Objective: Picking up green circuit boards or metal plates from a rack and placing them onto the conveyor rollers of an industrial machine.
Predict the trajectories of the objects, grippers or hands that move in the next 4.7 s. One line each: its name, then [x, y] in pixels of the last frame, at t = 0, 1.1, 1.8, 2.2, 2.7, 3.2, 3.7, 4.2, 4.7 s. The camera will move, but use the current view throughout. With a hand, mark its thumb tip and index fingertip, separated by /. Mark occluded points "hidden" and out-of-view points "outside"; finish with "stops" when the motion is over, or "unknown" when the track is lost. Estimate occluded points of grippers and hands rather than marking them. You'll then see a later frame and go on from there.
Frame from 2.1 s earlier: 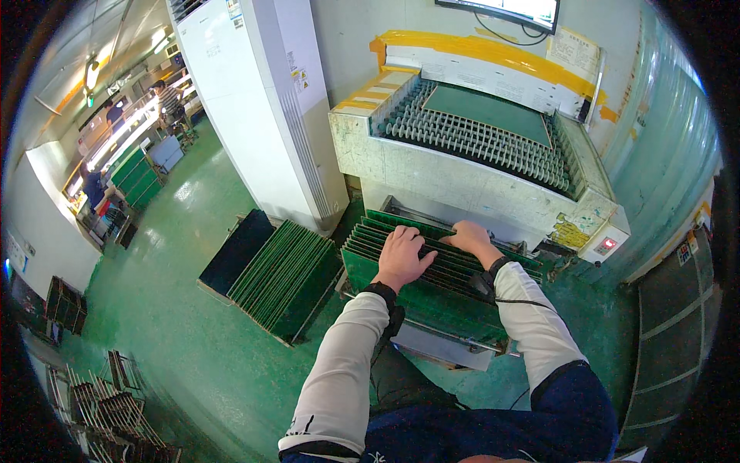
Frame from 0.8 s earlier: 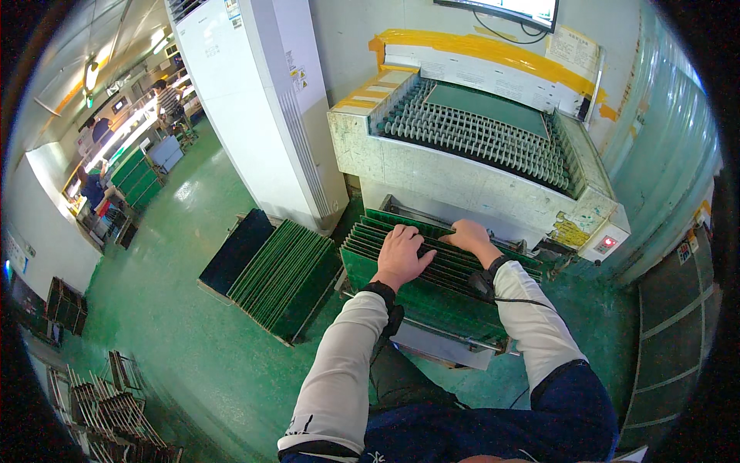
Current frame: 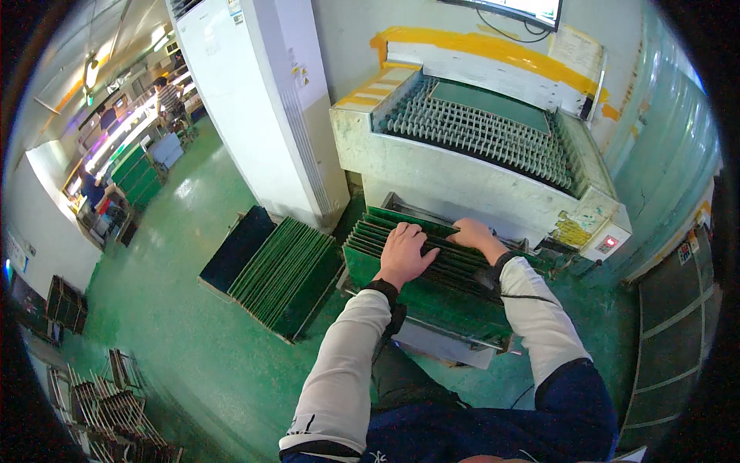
green circuit board: [446, 235] [473, 106] [485, 123] stops
right hand: [444, 241]/[454, 235] [528, 142]/[525, 138] [486, 169]/[479, 174] [486, 162]/[476, 168] [446, 234]/[448, 241] [446, 242]/[456, 249] stops

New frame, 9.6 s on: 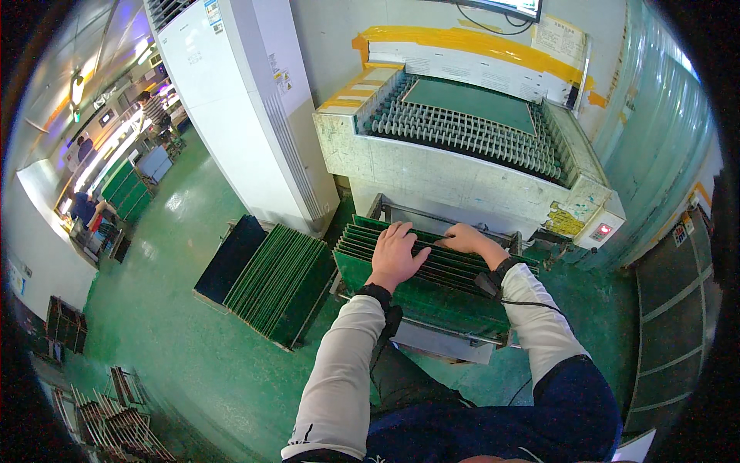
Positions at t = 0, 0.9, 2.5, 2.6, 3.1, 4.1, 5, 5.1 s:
green circuit board: [436, 238] [437, 239] [431, 237] [425, 230] [467, 134] [473, 128] [467, 125] [467, 125]
right hand: [434, 245]/[447, 243] [434, 245]/[447, 243] [441, 244]/[449, 239] [439, 236]/[447, 230] [526, 118]/[523, 121] [475, 161]/[468, 171] [475, 156]/[465, 164] [473, 156]/[465, 163]

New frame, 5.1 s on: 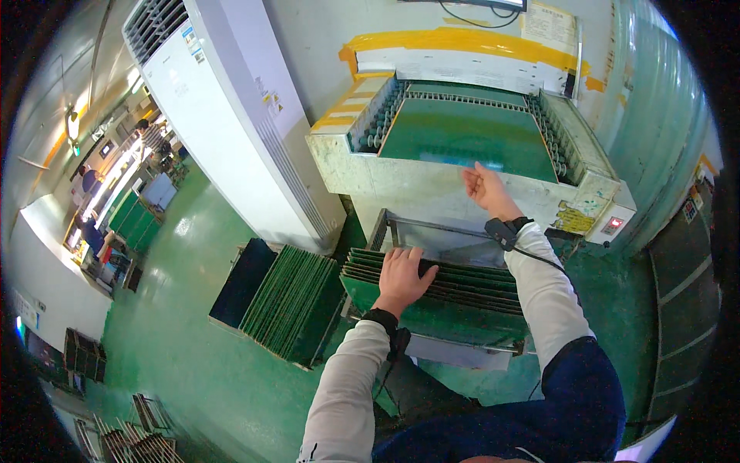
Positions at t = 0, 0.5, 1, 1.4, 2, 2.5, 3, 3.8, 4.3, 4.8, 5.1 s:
right hand: [475, 161]/[468, 169] [462, 200]/[459, 207] [452, 257]/[463, 259] [451, 253]/[463, 257] [450, 251]/[466, 256] [452, 250]/[461, 252] [458, 249]/[470, 247] [460, 250]/[468, 241] [458, 254]/[466, 247] [446, 263]/[464, 255] [444, 264]/[461, 255]

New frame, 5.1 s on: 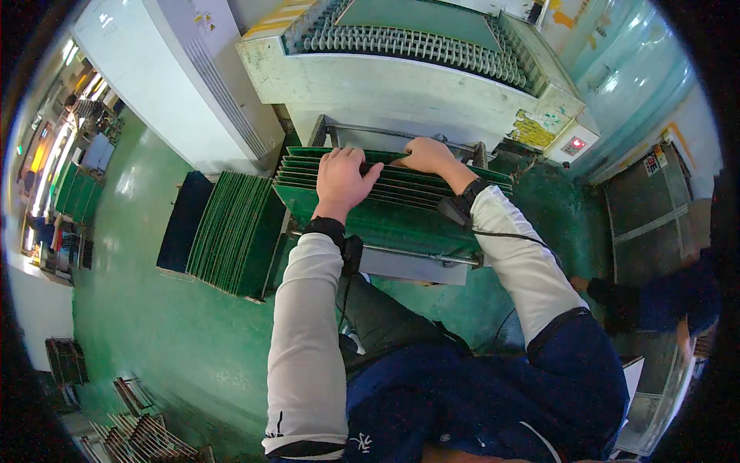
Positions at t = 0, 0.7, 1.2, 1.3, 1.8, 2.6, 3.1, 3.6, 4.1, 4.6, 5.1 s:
right hand: [391, 167]/[409, 160] [394, 165]/[407, 160] [396, 138]/[398, 150] [399, 135]/[399, 149] [395, 154]/[404, 159] stops

